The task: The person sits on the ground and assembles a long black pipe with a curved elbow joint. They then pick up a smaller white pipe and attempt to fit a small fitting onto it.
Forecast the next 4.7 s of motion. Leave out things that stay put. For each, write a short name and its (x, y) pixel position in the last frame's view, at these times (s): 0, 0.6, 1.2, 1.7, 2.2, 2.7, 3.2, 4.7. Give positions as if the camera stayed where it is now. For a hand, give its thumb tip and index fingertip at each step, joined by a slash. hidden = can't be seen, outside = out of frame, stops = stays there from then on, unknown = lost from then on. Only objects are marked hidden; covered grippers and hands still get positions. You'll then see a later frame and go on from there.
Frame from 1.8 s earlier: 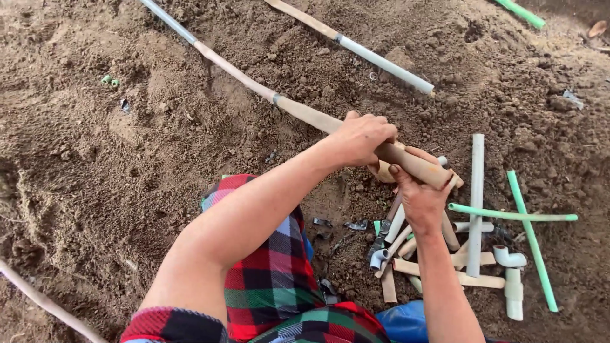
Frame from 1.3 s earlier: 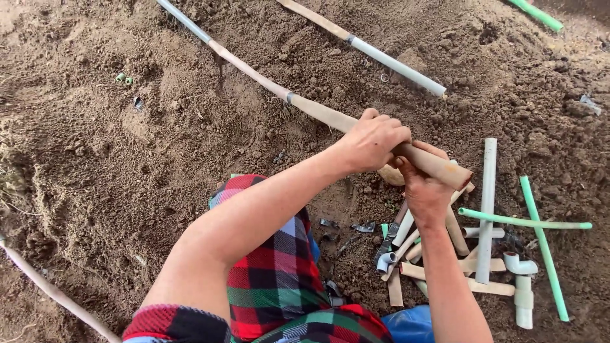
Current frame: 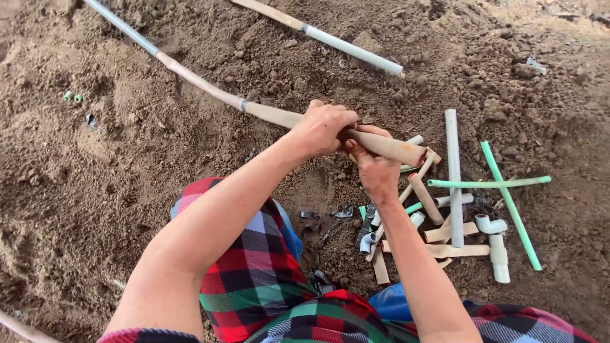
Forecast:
long tan and pink jointed hose: (259, 111) (271, 104) (273, 101) (256, 114) (218, 110) (230, 106) (247, 89) (243, 94)
straight gray PVC pipe: (454, 178) (454, 178) (454, 178) (454, 178) (454, 178) (454, 178) (472, 153) (419, 143)
left hand: (342, 147)/(352, 131) (343, 150)/(349, 134) (349, 150)/(350, 123) (339, 138)/(336, 143) (298, 134)/(296, 136) (315, 143)/(317, 145) (320, 128)/(318, 133) (321, 128)/(317, 134)
right hand: (346, 138)/(358, 125) (383, 162)/(403, 140) (391, 150)/(404, 144) (378, 157)/(389, 151) (402, 163)/(400, 164) (509, 215)/(514, 213) (448, 205)/(456, 200) (405, 200)/(412, 197)

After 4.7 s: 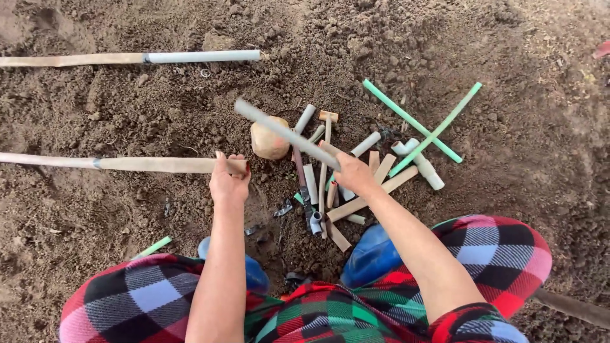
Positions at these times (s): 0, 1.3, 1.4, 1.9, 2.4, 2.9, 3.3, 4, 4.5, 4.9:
long tan and pink jointed hose: (116, 164) (118, 158) (119, 157) (116, 154) (115, 155) (117, 157) (111, 162) (115, 156) (115, 152) (114, 162)
straight gray PVC pipe: (289, 134) (294, 174) (295, 176) (273, 175) stops
knife with black wrapped handle: (303, 186) (303, 186) (303, 186) (303, 186) (301, 183) (302, 178) (295, 212) (313, 164) (307, 154) (276, 152)
left hand: (219, 152)/(222, 157) (233, 153)/(239, 155) (233, 153)/(240, 155) (231, 149)/(239, 153) (233, 151)/(239, 156) (231, 151)/(237, 158) (235, 152)/(237, 154) (217, 154)/(224, 156) (215, 157)/(224, 164) (219, 159)/(223, 165)
right hand: (336, 171)/(341, 165) (334, 164)/(340, 156) (337, 167)/(341, 151) (324, 164)/(326, 163) (304, 219)/(303, 215) (310, 201)/(316, 190) (310, 227)/(308, 225) (319, 185)/(326, 184) (313, 178)/(319, 177) (381, 155)/(379, 159)

